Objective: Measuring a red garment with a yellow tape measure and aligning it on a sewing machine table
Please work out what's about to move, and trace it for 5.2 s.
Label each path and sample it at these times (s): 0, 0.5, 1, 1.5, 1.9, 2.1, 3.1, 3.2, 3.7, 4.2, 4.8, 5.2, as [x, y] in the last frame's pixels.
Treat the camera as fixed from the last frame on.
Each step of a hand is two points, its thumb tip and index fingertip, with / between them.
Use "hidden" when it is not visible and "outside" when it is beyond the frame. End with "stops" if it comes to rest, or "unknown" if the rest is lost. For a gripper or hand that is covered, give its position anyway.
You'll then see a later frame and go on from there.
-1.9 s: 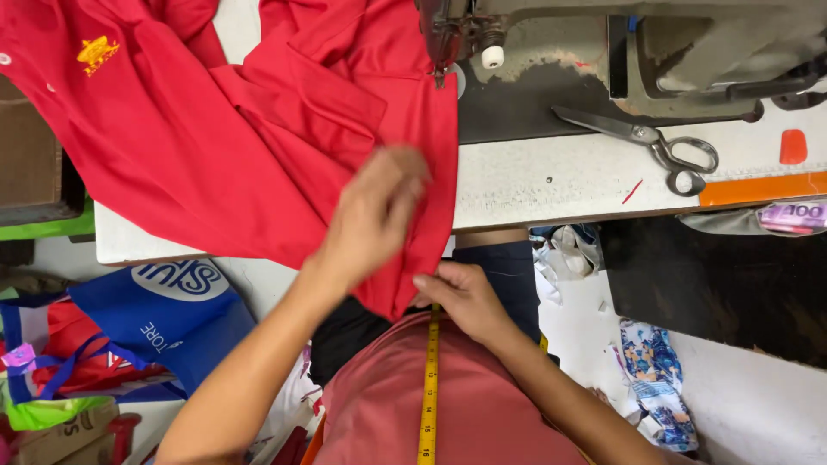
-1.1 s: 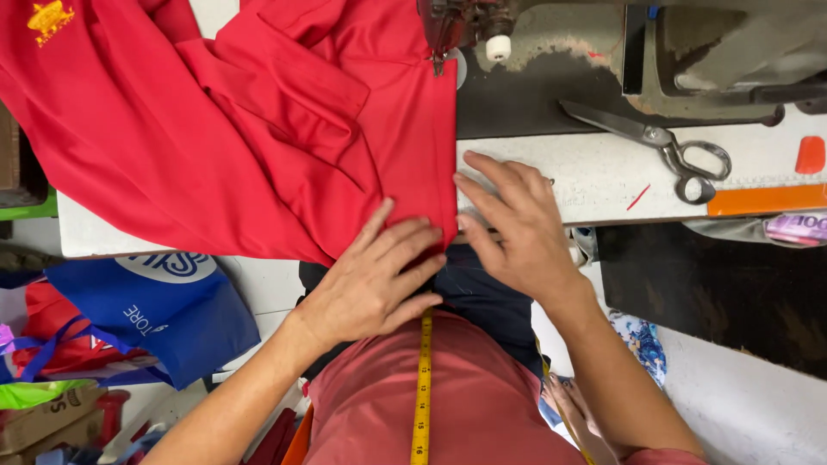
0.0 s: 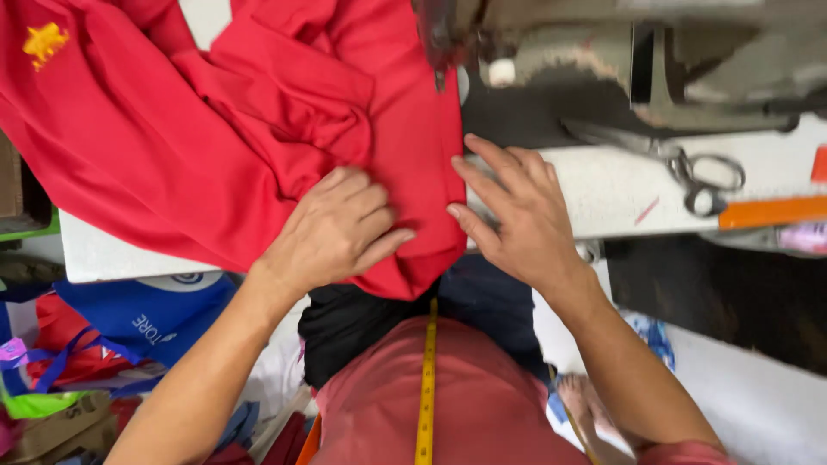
red polo shirt: [265, 136] [262, 148] [262, 155] [257, 143] [260, 130] [260, 127] [249, 116] [245, 118] [243, 151] [246, 148] [258, 148] [253, 140]
left hand: [416, 235]/[390, 223] [449, 258]/[442, 246] [453, 288]/[448, 259] [437, 239]/[428, 169] [438, 216]/[429, 144] [440, 201]/[429, 130] [412, 128]/[405, 101] [389, 125]/[390, 115] [359, 322]/[357, 321] [406, 246]/[392, 239] [448, 216]/[446, 182] [445, 231]/[425, 165]
right hand: [454, 210]/[457, 169] [428, 285]/[431, 298] [481, 236]/[478, 213] [440, 237]/[449, 197] [442, 214]/[450, 172] [445, 201]/[453, 158] [444, 152]/[449, 102] [445, 150]/[450, 101] [432, 289]/[425, 277] [438, 286]/[421, 286] [450, 272]/[444, 281] [445, 201]/[453, 147]

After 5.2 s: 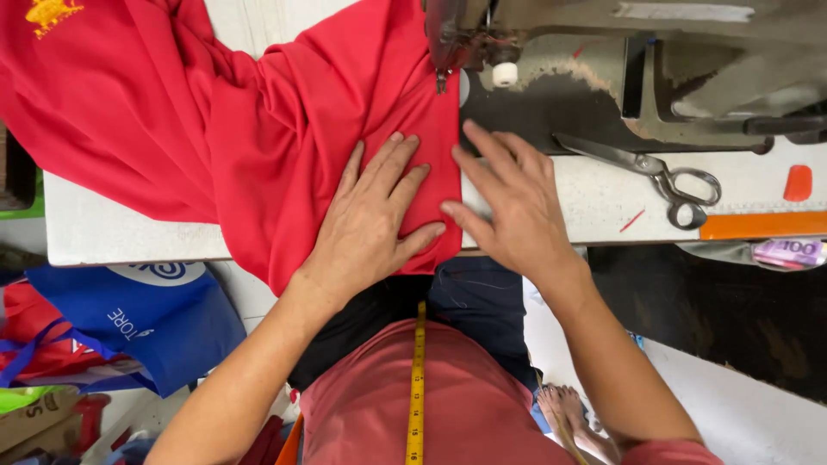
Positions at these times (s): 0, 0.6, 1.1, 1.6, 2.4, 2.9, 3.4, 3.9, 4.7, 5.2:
red polo shirt: [258, 129] [266, 112] [264, 100] [262, 117] [278, 134] [276, 129] [270, 115] [270, 109] [272, 94] [269, 114]
left hand: [442, 230]/[426, 165] [440, 216]/[426, 140] [441, 186]/[426, 108] [406, 227]/[385, 190] [439, 224]/[441, 209] [424, 274]/[446, 254] [432, 241]/[430, 169] [432, 214]/[429, 141] [428, 168]/[422, 103] [348, 272]/[342, 268]
right hand: [444, 201]/[455, 148] [444, 205]/[449, 162] [446, 176]/[450, 135] [447, 153]/[452, 109] [430, 301]/[423, 306] [482, 256]/[487, 227] [443, 221]/[451, 178] [444, 195]/[451, 148] [441, 152]/[450, 98] [424, 280]/[419, 294]

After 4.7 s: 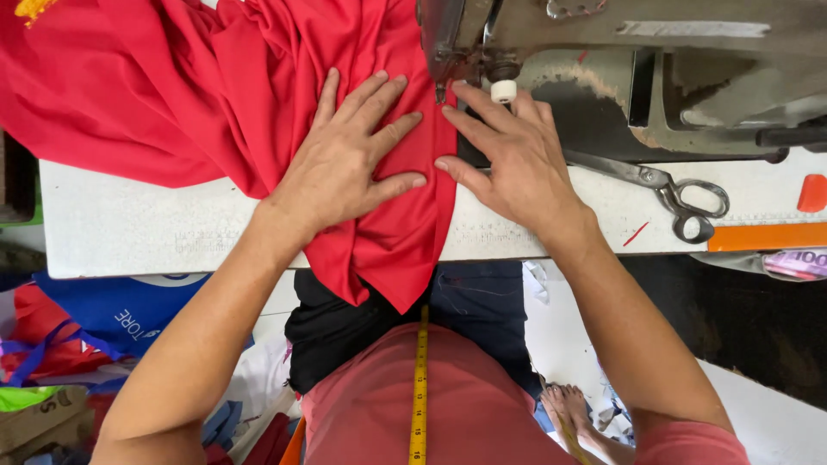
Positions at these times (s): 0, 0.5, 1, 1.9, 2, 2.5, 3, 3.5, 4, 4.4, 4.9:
red polo shirt: [265, 110] [262, 130] [250, 147] [262, 134] [262, 129] [257, 139] [258, 134] [258, 123] [264, 134] [273, 142] [280, 142]
left hand: [424, 182]/[418, 115] [343, 288]/[338, 283] [429, 252]/[424, 199] [440, 226]/[431, 167] [441, 219]/[431, 162] [425, 275]/[426, 256] [432, 255]/[427, 220] [429, 227]/[426, 195] [379, 236]/[400, 212] [375, 311]/[344, 312] [430, 224]/[432, 223]
right hand: [438, 165]/[447, 111] [422, 293]/[416, 306] [441, 301]/[457, 303] [439, 200]/[445, 153] [439, 193]/[445, 147] [447, 231]/[454, 190] [444, 248]/[446, 219] [442, 217]/[446, 186] [454, 271]/[450, 243] [460, 268]/[441, 265] [487, 221]/[466, 207]

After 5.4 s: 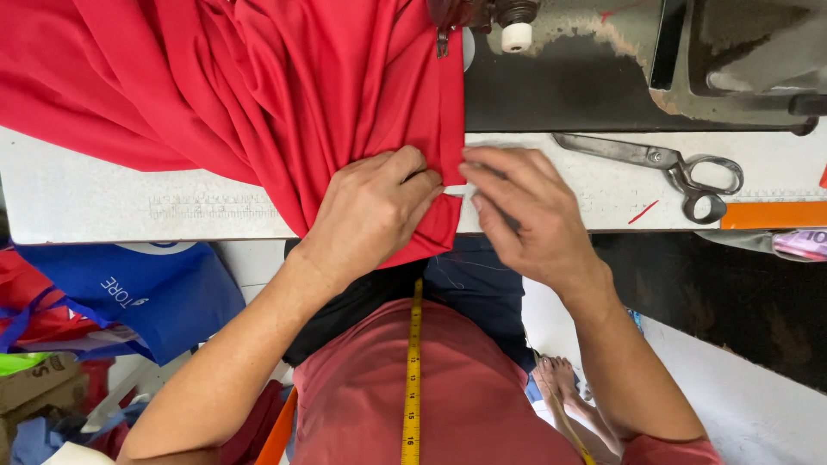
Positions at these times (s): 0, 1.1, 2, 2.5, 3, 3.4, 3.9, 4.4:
red polo shirt: [252, 97] [240, 73] [257, 72] [258, 73] [250, 75] [244, 79] [238, 72] [244, 59]
left hand: [438, 187]/[437, 184] [417, 159]/[412, 162] [435, 137]/[427, 148] [433, 139]/[424, 151] [386, 120]/[390, 116] [420, 163]/[428, 151] [422, 168]/[428, 154] [419, 136]/[432, 116]
right hand: [474, 193]/[455, 170] [458, 185]/[448, 160] [476, 178]/[475, 152] [454, 209]/[459, 175] [467, 182]/[445, 158] [471, 183]/[445, 154] [464, 180]/[444, 151] [458, 149]/[447, 110]

